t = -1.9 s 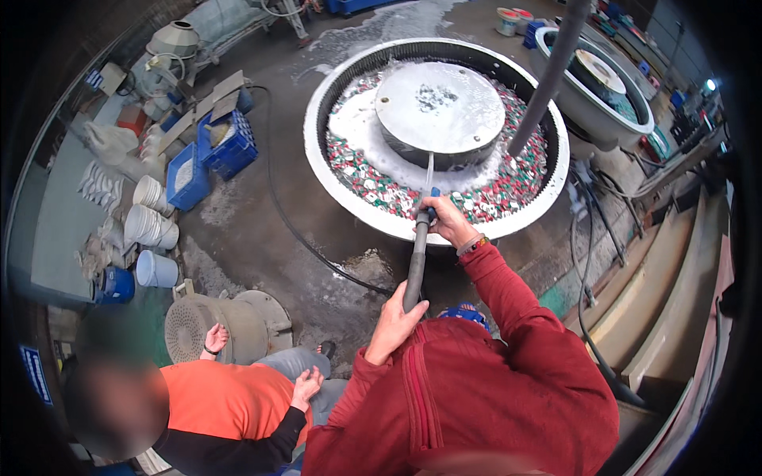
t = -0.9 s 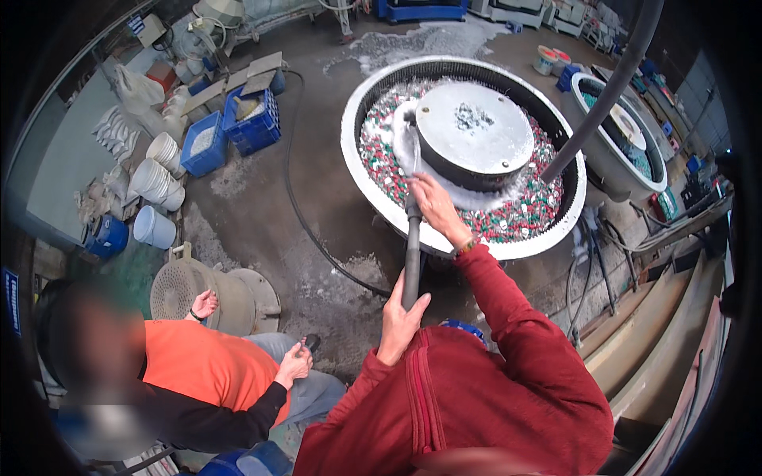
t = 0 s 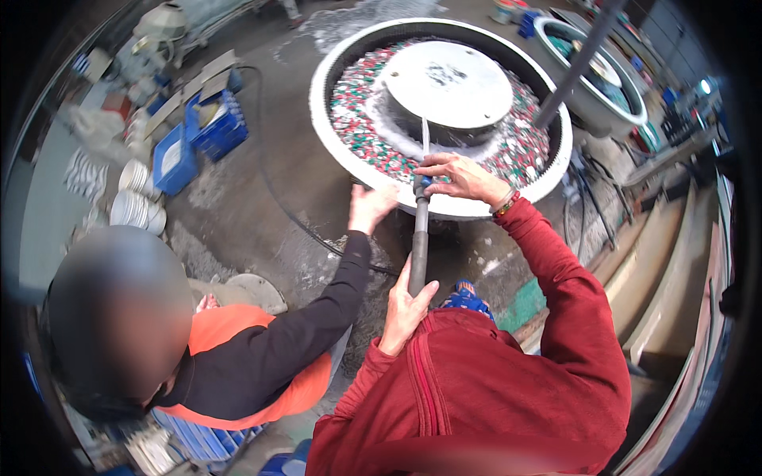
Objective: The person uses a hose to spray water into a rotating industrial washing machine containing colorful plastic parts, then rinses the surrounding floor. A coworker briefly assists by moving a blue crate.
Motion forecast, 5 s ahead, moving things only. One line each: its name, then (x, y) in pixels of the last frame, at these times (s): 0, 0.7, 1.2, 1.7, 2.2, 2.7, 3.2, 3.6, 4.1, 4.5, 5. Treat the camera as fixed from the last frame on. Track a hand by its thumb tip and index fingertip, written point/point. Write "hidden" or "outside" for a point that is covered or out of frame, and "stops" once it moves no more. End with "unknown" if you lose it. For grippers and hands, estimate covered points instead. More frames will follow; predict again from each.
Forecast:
grey hose with blue valve nozzle: (419, 244) (438, 241) (405, 222) (379, 222) (403, 183) (411, 169) (428, 186) (376, 183) (368, 173) (360, 171) (269, 160)
left hand: (435, 284)/(416, 254) (455, 277)/(438, 248) (417, 247)/(404, 231) (394, 257)/(373, 235) (414, 218)/(395, 194) (412, 188)/(406, 175) (430, 212)/(419, 185) (385, 204)/(373, 182) (373, 202)/(359, 178) (345, 196)/(343, 167) (241, 170)/(252, 161)
right hand: (430, 195)/(418, 171) (438, 184)/(459, 176) (395, 161)/(414, 150) (377, 153)/(382, 146) (407, 123)/(410, 119) (435, 122)/(439, 114) (448, 130)/(456, 126) (381, 122)/(394, 107) (383, 129)/(374, 114) (394, 120)/(399, 111) (317, 247)/(307, 229)

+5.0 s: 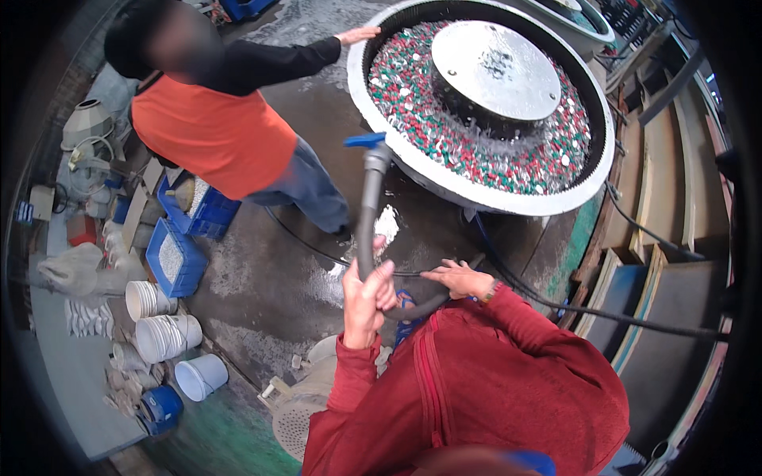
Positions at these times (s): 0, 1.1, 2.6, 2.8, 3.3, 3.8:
grey hose with blue valve nozzle: (367, 224) (365, 208) (352, 174) (342, 177) (337, 159) (335, 125)
left hand: (388, 264)/(382, 243) (353, 170)/(354, 175) (369, 140)/(365, 143) (360, 137)/(358, 142) (346, 138)/(346, 150) (334, 126)/(333, 128)
right hand: (453, 287)/(430, 275) (394, 241)/(400, 238) (334, 208)/(343, 215) (324, 204)/(335, 210) (325, 181)/(334, 189) (315, 164)/(324, 171)

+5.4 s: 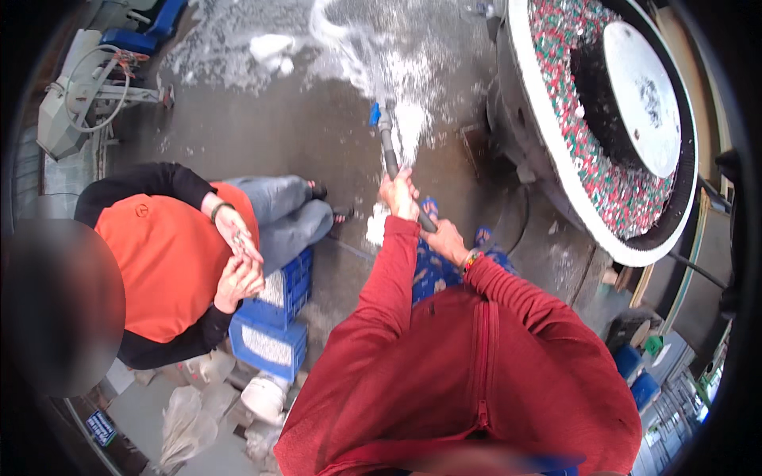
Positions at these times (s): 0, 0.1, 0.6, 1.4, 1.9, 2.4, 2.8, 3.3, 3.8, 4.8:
grey hose with blue valve nozzle: (391, 161) (400, 176) (423, 163) (338, 136) (299, 133) (262, 88) (294, 67) (327, 113) (372, 150) (363, 184)
left hand: (408, 170)/(400, 168) (417, 180)/(411, 177) (439, 172)/(431, 168) (349, 132)/(348, 136) (312, 132)/(307, 132) (276, 84)/(270, 86) (307, 67)/(301, 65) (339, 107)/(333, 110) (379, 150)/(378, 153) (372, 198)/(370, 201)
right hand: (420, 231)/(428, 234) (418, 242)/(426, 247) (438, 233)/(443, 236) (424, 203)/(426, 195) (400, 181)/(409, 179) (373, 143)/(387, 143) (390, 147)/(401, 148) (436, 183)/(447, 181) (463, 244)/(460, 232) (370, 130)/(363, 117)

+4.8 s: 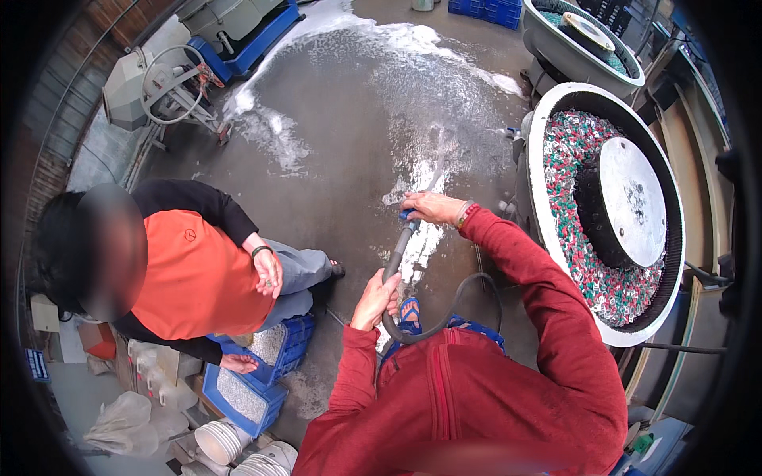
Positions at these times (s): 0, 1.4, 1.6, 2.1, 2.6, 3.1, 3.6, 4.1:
grey hose with blue valve nozzle: (394, 262) (496, 261) (551, 304) (583, 359) (578, 344) (579, 335) (587, 340) (555, 260)
left hand: (401, 272)/(398, 275) (508, 315)/(517, 283) (563, 350)/(568, 327) (579, 395)/(586, 365) (566, 390)/(579, 348) (561, 373)/(577, 340) (573, 368)/(591, 337) (551, 301)/(553, 265)
right hand: (408, 222)/(404, 210) (442, 322)/(439, 312) (454, 349)/(447, 351) (626, 323)/(640, 313) (633, 289)/(616, 298) (612, 280)/(611, 277) (620, 299)/(617, 297) (579, 210)/(575, 210)

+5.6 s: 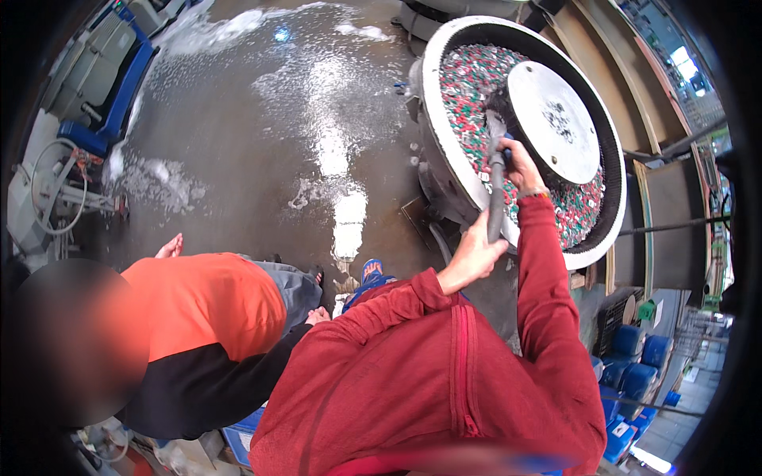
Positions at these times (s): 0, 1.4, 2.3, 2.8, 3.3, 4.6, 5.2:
grey hose with blue valve nozzle: (497, 202) (529, 254) (536, 260) (554, 283) (604, 273) (649, 228) (655, 223)
left hand: (506, 246)/(491, 203) (534, 290)/(535, 256) (559, 299)/(550, 265) (560, 330)/(565, 303) (628, 300)/(625, 286) (660, 267)/(660, 258) (666, 264)/(665, 255)
right hand: (498, 142)/(496, 144) (548, 208)/(543, 209) (532, 202)/(528, 205) (551, 224)/(545, 224) (581, 225)/(579, 219) (634, 179)/(630, 179) (641, 173)/(638, 172)

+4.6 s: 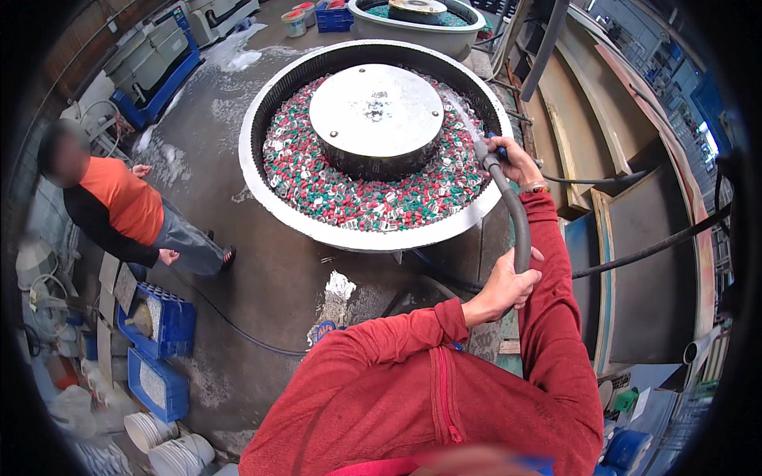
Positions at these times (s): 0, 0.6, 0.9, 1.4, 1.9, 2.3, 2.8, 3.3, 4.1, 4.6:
grey hose with blue valve nozzle: (517, 212) (534, 205) (550, 214) (547, 215) (453, 240) (343, 233) (262, 215) (248, 180) (225, 120) (225, 133)
left hand: (537, 276)/(538, 259) (554, 272)/(554, 256) (564, 282)/(567, 266) (560, 282)/(563, 267) (477, 277)/(469, 262) (353, 265)/(347, 249) (243, 248)/(245, 241) (209, 185)/(223, 176) (201, 119)/(219, 119) (207, 132)/(216, 134)
right hand: (490, 148)/(484, 151) (509, 141)/(505, 143) (528, 143)/(519, 139) (526, 145)/(513, 138) (425, 198)/(423, 202) (329, 176)/(330, 180) (282, 151)/(282, 161) (283, 131)/(299, 128) (225, 136)/(243, 141) (214, 182)/(221, 194)

